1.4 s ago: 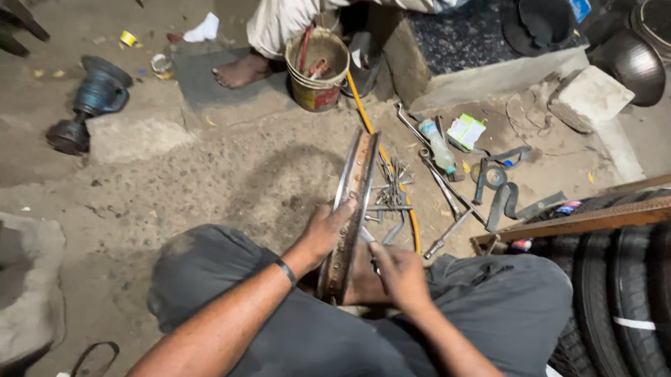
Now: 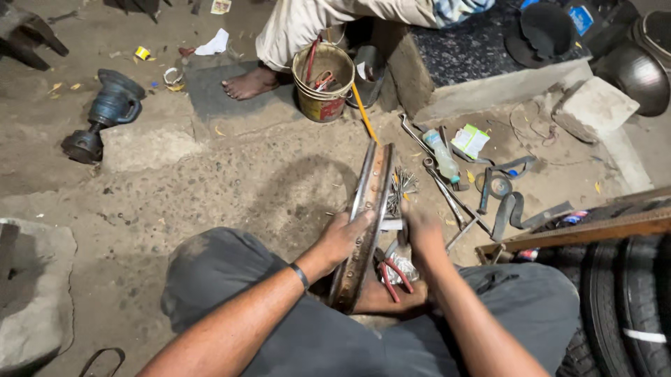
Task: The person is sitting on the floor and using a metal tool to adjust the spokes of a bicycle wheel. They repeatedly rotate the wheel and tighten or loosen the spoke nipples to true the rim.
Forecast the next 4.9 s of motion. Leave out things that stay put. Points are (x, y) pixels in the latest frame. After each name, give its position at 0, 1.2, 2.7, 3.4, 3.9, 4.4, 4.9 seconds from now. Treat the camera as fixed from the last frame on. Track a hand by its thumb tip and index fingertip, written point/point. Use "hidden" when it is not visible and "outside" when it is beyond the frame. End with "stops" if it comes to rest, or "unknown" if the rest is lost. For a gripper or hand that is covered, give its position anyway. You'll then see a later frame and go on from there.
rusty spoked wheel: (364, 225) (360, 224) (356, 224) (350, 225) (352, 214) stops
flat metal spoke wrench: (394, 224) (391, 234) (385, 231) (363, 261) (372, 243) (375, 227) (364, 251)
left hand: (372, 215)/(375, 231) (369, 211)/(371, 228) (362, 211)/(369, 223) (343, 210)/(347, 212) (346, 208)/(356, 227) (348, 211)/(358, 225) (337, 205)/(338, 207)
right hand: (403, 203)/(403, 226) (401, 223)/(403, 247) (393, 220)/(391, 238) (368, 262)/(368, 266) (379, 239)/(390, 243) (380, 206)/(391, 212) (374, 260)/(371, 249)

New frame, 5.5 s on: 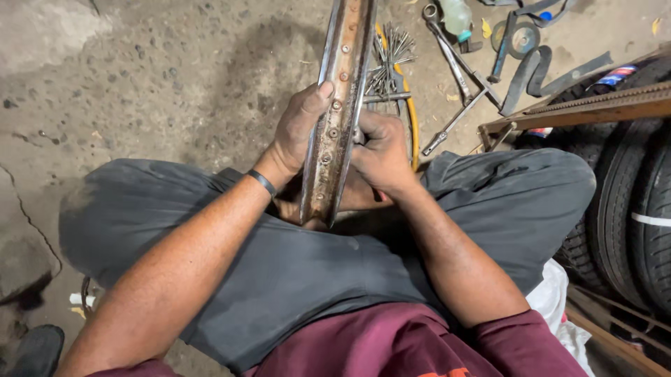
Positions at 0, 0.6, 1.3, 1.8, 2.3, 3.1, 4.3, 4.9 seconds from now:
rusty spoked wheel: (338, 105) (341, 105) (337, 112) (331, 118) (336, 120) (348, 116) (346, 113) (355, 111)
flat metal spoke wrench: (360, 136) (362, 135) (362, 131) (358, 124) (362, 122) (393, 132) (395, 90) (409, 97)
left hand: (321, 90)/(343, 109) (327, 88)/(349, 102) (325, 94)/(340, 104) (316, 82)/(339, 90) (331, 77)/(345, 91) (366, 107)/(363, 110) (361, 112)/(373, 106) (375, 105)/(378, 100)
right hand: (335, 142)/(334, 121) (330, 143)/(326, 118) (340, 141)/(345, 110) (335, 130)/(334, 102) (335, 128)/(332, 110) (383, 131)/(390, 134) (402, 50)/(390, 72) (423, 63)/(415, 95)

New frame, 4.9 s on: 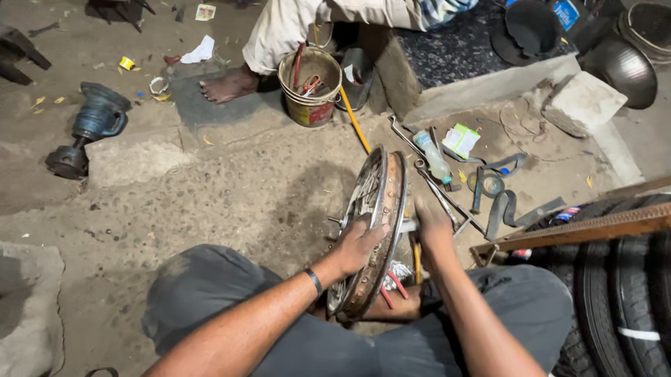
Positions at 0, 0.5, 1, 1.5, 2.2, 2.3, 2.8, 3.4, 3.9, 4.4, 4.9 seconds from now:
rusty spoked wheel: (370, 232) (364, 231) (360, 228) (355, 229) (355, 228) (358, 229) (357, 231) (355, 230) (360, 235) stops
flat metal spoke wrench: (410, 225) (404, 239) (389, 254) (375, 258) (379, 251) (392, 242) (376, 259) (380, 246) (384, 241) (389, 237) (394, 235)
left hand: (386, 229)/(387, 226) (380, 220)/(378, 224) (370, 219)/(370, 232) (359, 218)/(361, 226) (361, 215)/(361, 222) (369, 216)/(370, 221) (362, 220)/(362, 230) (361, 219)/(363, 230) (375, 224)/(379, 229) (363, 215)/(366, 223) (362, 236)/(363, 233)
right hand: (418, 202)/(415, 224) (410, 231)/(415, 251) (395, 259)/(396, 282) (386, 261)/(384, 275) (387, 267)/(385, 286) (406, 244)/(408, 268) (383, 262)/(381, 266) (395, 242)/(391, 249) (394, 193)/(395, 209) (382, 242)/(396, 245) (384, 239)/(384, 239)

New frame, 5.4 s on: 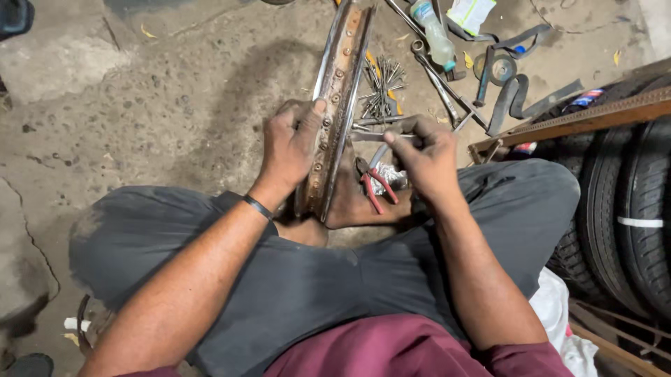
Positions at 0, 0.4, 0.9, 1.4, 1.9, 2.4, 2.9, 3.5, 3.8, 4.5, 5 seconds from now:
flat metal spoke wrench: (377, 136) (384, 82) (376, 114) (394, 84) (384, 123) (387, 106) (392, 84) (374, 131) (365, 152) (389, 109) (363, 138)
left hand: (322, 111)/(319, 119) (338, 115)/(333, 116) (337, 109)/(333, 105) (349, 111)/(346, 113) (346, 107)/(341, 111) (341, 98)/(339, 99) (349, 103)/(345, 104) (353, 108)/(343, 111) (344, 109)/(336, 109) (347, 115)/(345, 111) (337, 118)/(340, 114)
right hand: (387, 134)/(392, 135) (375, 92)/(381, 76) (369, 128)/(367, 126) (383, 95)/(382, 88) (372, 128)/(372, 133) (355, 137)/(346, 157) (385, 81)/(385, 74) (375, 137)/(365, 141) (371, 153)/(374, 156) (367, 108)/(367, 110) (373, 132)/(365, 139)

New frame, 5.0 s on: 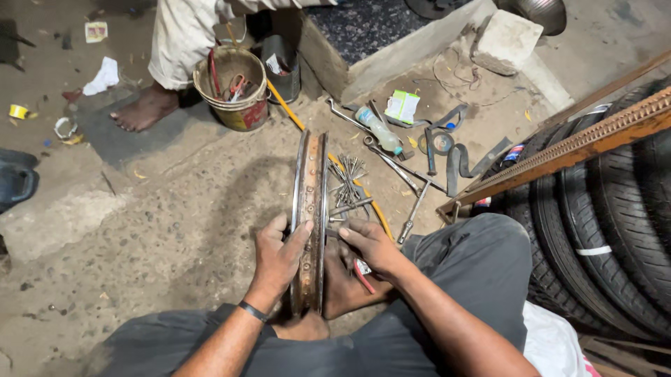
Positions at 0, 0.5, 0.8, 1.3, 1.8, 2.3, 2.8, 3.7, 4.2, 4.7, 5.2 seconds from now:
flat metal spoke wrench: (335, 232) (338, 229) (340, 227) (342, 224) (341, 220) (327, 241) (327, 239) (346, 224) (350, 221) (354, 219) hidden
left hand: (309, 225)/(311, 220) (305, 220)/(304, 222) (306, 218)/(300, 219) (310, 226)/(317, 232) (309, 226)/(315, 229) (299, 222)/(303, 229) (301, 218)/(308, 222) (317, 219)/(320, 230) (324, 225)/(315, 230) (322, 219)/(312, 231) (318, 223)/(322, 217)
right hand: (343, 227)/(338, 233) (321, 239)/(323, 260) (320, 227)/(321, 230) (333, 229)/(344, 222) (333, 223)/(343, 220) (333, 247)/(342, 244) (321, 242)/(327, 250) (348, 230)/(355, 228) (343, 232)/(345, 232) (343, 221)/(358, 229) (331, 172)/(330, 184)

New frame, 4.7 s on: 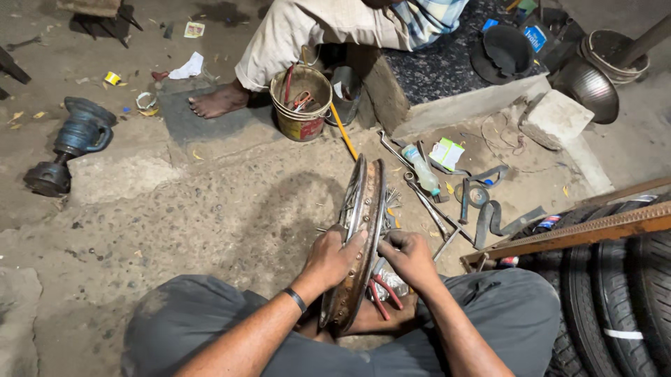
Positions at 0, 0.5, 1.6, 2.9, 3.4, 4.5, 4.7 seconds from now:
flat metal spoke wrench: (390, 243) hidden hidden (394, 230) hidden (382, 227) (383, 224)
left hand: (364, 234)/(349, 244) (361, 236)/(363, 233) (371, 240)/(369, 238) (371, 248)/(374, 250) (372, 250)/(377, 245) (346, 224)/(344, 247) (347, 226)/(354, 243)
right hand: (379, 242)/(391, 254) (376, 196)/(372, 206) (389, 199)/(388, 204) (386, 232)/(387, 215) (388, 220)/(388, 211) (387, 224)/(399, 213) (380, 218)/(389, 208)

